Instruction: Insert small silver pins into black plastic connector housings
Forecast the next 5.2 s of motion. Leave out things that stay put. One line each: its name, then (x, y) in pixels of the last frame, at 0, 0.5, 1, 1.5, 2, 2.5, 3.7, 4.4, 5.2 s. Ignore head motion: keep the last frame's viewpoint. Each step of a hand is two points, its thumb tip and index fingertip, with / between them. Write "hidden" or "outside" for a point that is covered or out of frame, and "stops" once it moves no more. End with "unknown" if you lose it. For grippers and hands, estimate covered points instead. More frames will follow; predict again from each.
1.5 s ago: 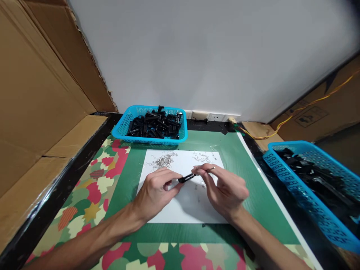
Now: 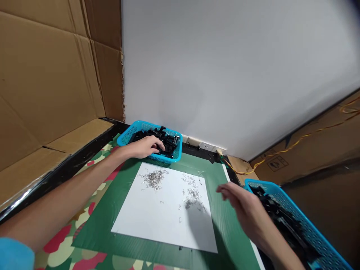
black plastic connector housing: hidden hidden (170, 162) (175, 173) (175, 176) (174, 183) (176, 174) (178, 175) (179, 176)
left hand: (158, 150)/(163, 150) (159, 146)/(161, 146) (167, 165)/(173, 165) (173, 176)/(179, 171) (179, 178)/(176, 173) (177, 170)/(174, 169) (174, 179)/(176, 163) (176, 180)/(179, 163) (177, 179)/(179, 166)
right hand: (225, 189)/(219, 195) (163, 200)/(161, 200) (173, 192)/(172, 194) (188, 170)/(186, 171) (189, 171)/(188, 175) (189, 172)/(188, 173) (183, 179)/(180, 182) (183, 181)/(177, 185) (183, 183)/(178, 182)

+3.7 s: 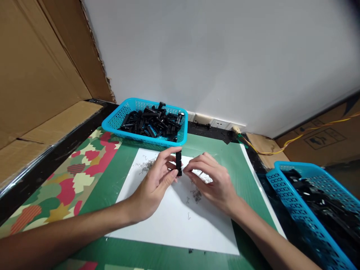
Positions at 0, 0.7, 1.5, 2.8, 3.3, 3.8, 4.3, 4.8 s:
black plastic connector housing: (179, 163) (183, 165) (183, 166) (184, 171) (185, 171) (184, 171) (184, 171) (188, 175)
left hand: (177, 170)/(178, 148) (180, 172)/(183, 148) (180, 170)/(183, 151) (181, 174)/(185, 156) (182, 174)/(186, 157) (182, 174)/(185, 156) (182, 173)/(186, 154) (178, 168)/(186, 162)
right hand: (189, 169)/(184, 174) (189, 172)/(181, 178) (189, 175)/(183, 175) (187, 180)/(184, 179) (187, 180)/(184, 179) (186, 179)/(184, 180) (191, 175)/(185, 173) (196, 174)/(195, 174)

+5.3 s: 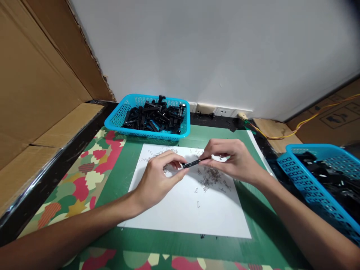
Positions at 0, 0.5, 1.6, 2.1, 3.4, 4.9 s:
black plastic connector housing: (192, 164) (200, 179) (196, 172) (191, 176) (191, 179) (203, 187)
small silver pin: hidden hidden hidden (205, 146) (210, 146) (214, 153)
left hand: (188, 169)/(187, 163) (192, 175)/(197, 170) (188, 164)/(191, 158) (182, 163)/(185, 155) (183, 165)/(183, 159) (191, 181)/(190, 170)
right hand: (201, 160)/(202, 160) (191, 149)/(190, 148) (190, 145)/(193, 148) (185, 165)/(189, 159) (186, 172)/(194, 165) (194, 173)/(191, 175)

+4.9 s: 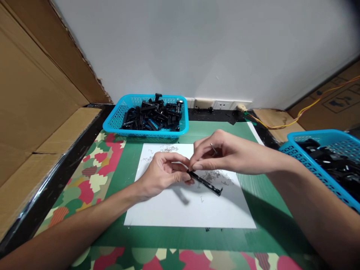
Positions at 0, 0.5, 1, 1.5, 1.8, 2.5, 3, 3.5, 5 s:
black plastic connector housing: (205, 182) (201, 176) (194, 165) (193, 166) (191, 168) (200, 189) (199, 190) (199, 192) (196, 191)
small silver pin: (213, 148) (217, 141) hidden hidden hidden hidden hidden hidden hidden
left hand: (192, 177)/(191, 166) (189, 172)/(189, 161) (181, 159)/(184, 154) (181, 161)/(183, 154) (180, 160)/(183, 155) (191, 175)/(192, 169) (192, 177)/(193, 169) (193, 178)/(195, 171) (191, 175)/(194, 167)
right hand: (194, 169)/(191, 171) (197, 159)/(195, 161) (198, 184)/(198, 181) (199, 183)/(202, 184) (203, 172)/(204, 176) (208, 170)/(202, 177) (201, 173)/(198, 171) (200, 176)/(203, 171) (202, 172)/(198, 172)

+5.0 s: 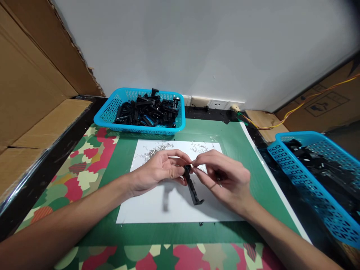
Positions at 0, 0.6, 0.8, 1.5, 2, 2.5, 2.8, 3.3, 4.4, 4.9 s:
black plastic connector housing: (192, 186) (190, 169) (183, 159) (187, 166) (177, 175) (178, 171) (176, 168) (174, 168) (177, 173) (178, 176)
left hand: (187, 171)/(190, 163) (180, 157)/(182, 153) (176, 149)/(178, 145) (179, 153)/(181, 149) (182, 157)/(187, 166) (193, 170)/(190, 174) (189, 165)/(184, 170) (192, 172)/(185, 173) (179, 155)/(190, 151) (179, 155)/(193, 153)
right hand: (198, 168)/(194, 167) (197, 171)/(196, 172) (193, 172)/(193, 172) (198, 171)/(193, 174) (198, 163)/(199, 169) (196, 166)/(192, 170) (193, 171)/(184, 166) (191, 169)/(188, 170) (191, 165)/(188, 166) (187, 164)/(184, 166)

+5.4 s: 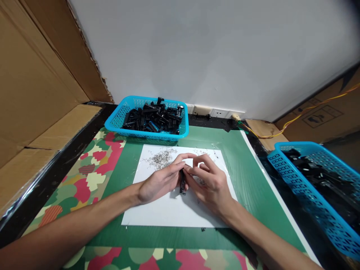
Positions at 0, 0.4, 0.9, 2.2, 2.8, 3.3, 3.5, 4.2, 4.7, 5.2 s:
black plastic connector housing: (183, 181) (180, 180) (180, 176) (189, 166) (186, 169) (184, 170) (185, 169) (198, 185) (182, 169) (154, 167)
left hand: (184, 159)/(198, 159) (181, 156)/(197, 156) (177, 153)/(192, 153) (182, 172)/(183, 174) (181, 172)/(182, 175) (182, 172)/(182, 175) (182, 171)/(182, 175) (190, 193)/(198, 186) (183, 175)/(188, 170) (156, 145)/(156, 156)
right hand: (190, 172)/(185, 174) (189, 173)/(181, 169) (182, 188)/(182, 185) (201, 159)/(197, 162) (191, 158)/(192, 168) (193, 159)/(193, 171) (194, 161)/(191, 170) (179, 149)/(177, 151) (180, 151)/(181, 155) (182, 157)/(181, 159)

